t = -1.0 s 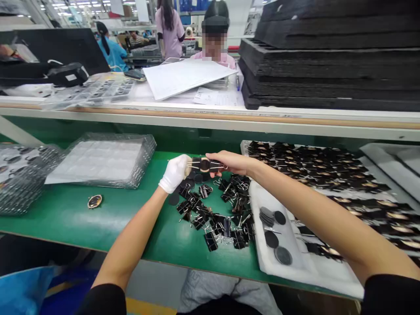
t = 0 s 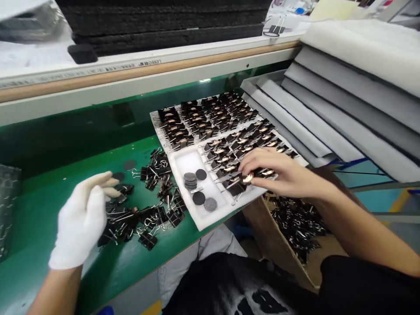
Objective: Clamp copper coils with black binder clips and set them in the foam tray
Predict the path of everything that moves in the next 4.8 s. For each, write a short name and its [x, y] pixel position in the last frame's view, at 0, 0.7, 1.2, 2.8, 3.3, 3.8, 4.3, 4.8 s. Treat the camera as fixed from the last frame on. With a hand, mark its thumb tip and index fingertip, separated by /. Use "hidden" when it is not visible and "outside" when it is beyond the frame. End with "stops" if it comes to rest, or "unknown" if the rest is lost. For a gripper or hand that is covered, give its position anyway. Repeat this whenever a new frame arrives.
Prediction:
copper coil with two black clips: [247, 179] [248, 189] [247, 191] hidden hidden hidden hidden hidden
copper coil ring: outside outside outside outside outside [55, 251] [142, 184] [149, 182]
dark round disc: [201, 174] [201, 174] [201, 174] [201, 174] [195, 180] [188, 187] [162, 181] [168, 184]
left hand: [101, 188]/[109, 172] [94, 191]/[103, 176] [99, 196]/[110, 183] [141, 246]/[117, 225] outside [78, 248]/[18, 238] [157, 187]/[146, 162] [155, 184]/[157, 188]
right hand: [247, 183]/[243, 178] [249, 187]/[246, 185] [250, 188]/[246, 188] [217, 189]/[198, 181] unknown

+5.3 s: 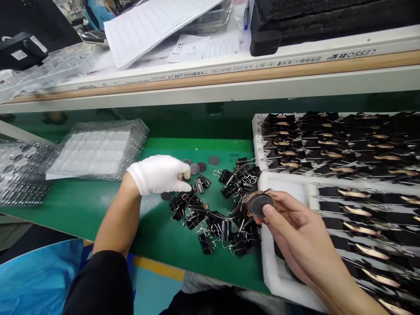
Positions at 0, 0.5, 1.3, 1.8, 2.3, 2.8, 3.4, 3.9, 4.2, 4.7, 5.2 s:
copper coil ring: [260, 204] [256, 212] [234, 234] [256, 230] [269, 236] [290, 200] [284, 200] [311, 201] [305, 196] [262, 226] [272, 230]
dark round disc: [261, 206] [257, 206] [237, 223] [252, 217] [262, 227] [285, 193] [279, 195] [305, 195] [300, 190] [257, 220] [267, 224]
black binder clip: hidden hidden [217, 168] [235, 187] [245, 205] [261, 201] [260, 199] [283, 200] [296, 208] hidden hidden
black binder clip: hidden hidden hidden hidden hidden hidden hidden hidden [226, 201] [245, 194] [251, 198]
left hand: [192, 186]/[183, 182] [194, 179]/[180, 182] [217, 167]/[200, 169] [234, 170]/[219, 186] [243, 217]/[207, 209] [247, 210]/[216, 209] [250, 208]/[221, 211] [234, 180]/[221, 191] [229, 204]/[208, 204] [236, 192]/[224, 188] [243, 209]/[213, 207]
right hand: [262, 205]/[256, 196] [257, 204]/[254, 197] [234, 220]/[233, 212] [255, 216]/[253, 206] [259, 228]/[257, 220] [285, 191]/[283, 183] [276, 194]/[275, 186] [303, 189]/[295, 186] [300, 188]/[286, 183] [253, 221]/[246, 213] [266, 223]/[259, 213]

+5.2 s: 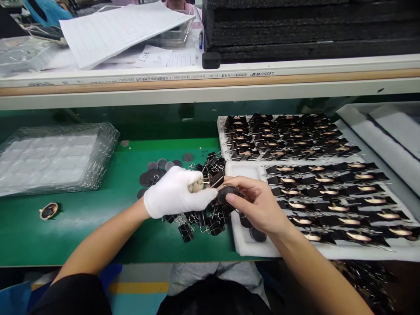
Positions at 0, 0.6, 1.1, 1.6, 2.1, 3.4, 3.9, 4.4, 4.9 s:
copper coil ring: [228, 193] [254, 190] [245, 192] [240, 201] [243, 159] [249, 168] stops
dark round disc: [228, 195] [255, 191] [247, 194] [241, 202] [244, 162] hidden hidden hidden hidden
black binder clip: hidden [272, 183] [264, 186] [254, 202] [253, 158] [258, 168] stops
black binder clip: [217, 180] [232, 194] [236, 197] [230, 199] [234, 160] [240, 168] stops
copper coil ring: [49, 211] [49, 211] [49, 211] [49, 211] [49, 211] [49, 211] [48, 216] [106, 204] [208, 171]
dark round disc: hidden hidden hidden hidden hidden [245, 211] [243, 220] [240, 232] [225, 187]
left hand: [211, 190]/[187, 191] [226, 206]/[203, 207] [229, 211]/[206, 209] [234, 196]/[219, 215] [236, 168]/[230, 160] [178, 171]/[172, 157] [63, 218]/[45, 211] [117, 206]/[100, 194] [213, 186]/[222, 155]
right hand: [226, 194]/[222, 188] [255, 194]/[247, 191] [249, 198]/[242, 197] [252, 212]/[252, 192] [227, 211]/[233, 187] [250, 219]/[246, 202] unknown

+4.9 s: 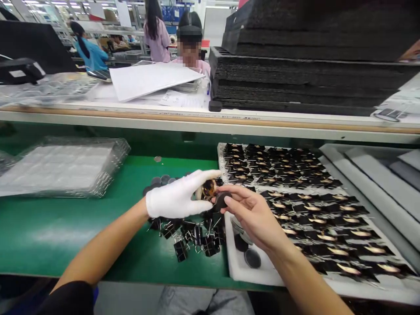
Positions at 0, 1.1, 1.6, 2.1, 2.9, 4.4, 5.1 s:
copper coil ring: [209, 187] [210, 189] [212, 195] [217, 195] [225, 195] [221, 207] [233, 190]
dark round disc: [222, 201] [218, 199] [212, 196] [217, 197] [226, 196] [222, 209] [234, 190]
black binder clip: hidden hidden hidden hidden hidden [210, 206] [221, 199]
left hand: [213, 201]/[222, 174] [204, 182]/[210, 169] [212, 184]/[217, 182] [216, 199]/[220, 182] [198, 209]/[188, 207] [215, 220]/[188, 211] [216, 210]/[196, 209]
right hand: [223, 197]/[216, 188] [219, 196]/[215, 190] [218, 211]/[210, 201] [216, 203]/[216, 190] [227, 196]/[224, 195] [222, 208]/[217, 202] [234, 190]/[231, 188]

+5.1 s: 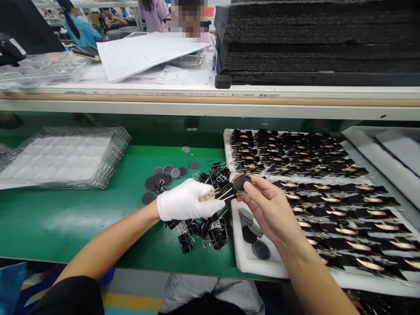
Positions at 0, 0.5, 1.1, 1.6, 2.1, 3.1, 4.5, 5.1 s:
copper coil ring: [241, 183] [253, 182] [225, 197] [229, 193] [223, 193] [234, 190] hidden [258, 189]
dark round disc: [242, 183] [253, 182] [227, 198] [226, 197] [224, 195] hidden hidden hidden
black binder clip: [228, 192] [243, 191] hidden hidden hidden hidden hidden [267, 192]
black binder clip: hidden hidden [217, 179] [237, 181] [221, 168] [234, 180] [260, 184] [247, 188]
left hand: [222, 204]/[199, 203] [213, 180]/[208, 193] [211, 172]/[203, 179] [240, 143]/[234, 170] [228, 127]/[220, 166] [243, 142]/[232, 173] [264, 193]/[256, 176] [240, 193]/[240, 172]
right hand: [243, 183]/[238, 179] [254, 179]/[248, 178] [224, 195]/[218, 192] [223, 197]/[219, 187] [221, 197]/[219, 186] [227, 191]/[229, 173] [247, 229]/[243, 208] [254, 229]/[246, 210]

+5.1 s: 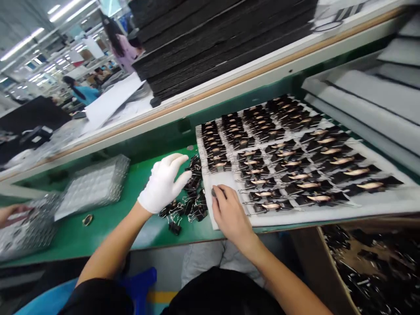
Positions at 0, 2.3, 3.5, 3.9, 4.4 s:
copper coil ring: [88, 220] [130, 209] [176, 196] [182, 197] [174, 190]
dark round disc: hidden [199, 205] [189, 197] [194, 200] [185, 195]
black binder clip: hidden hidden hidden [158, 195] [184, 183]
left hand: [188, 175]/[188, 160] [128, 206]/[130, 202] [158, 190]/[154, 190] [155, 191]/[150, 194] [175, 181]/[173, 188]
right hand: [217, 199]/[211, 187] [204, 210]/[191, 199] [189, 196]/[188, 195] [196, 198]/[193, 195] [185, 194]/[183, 191]

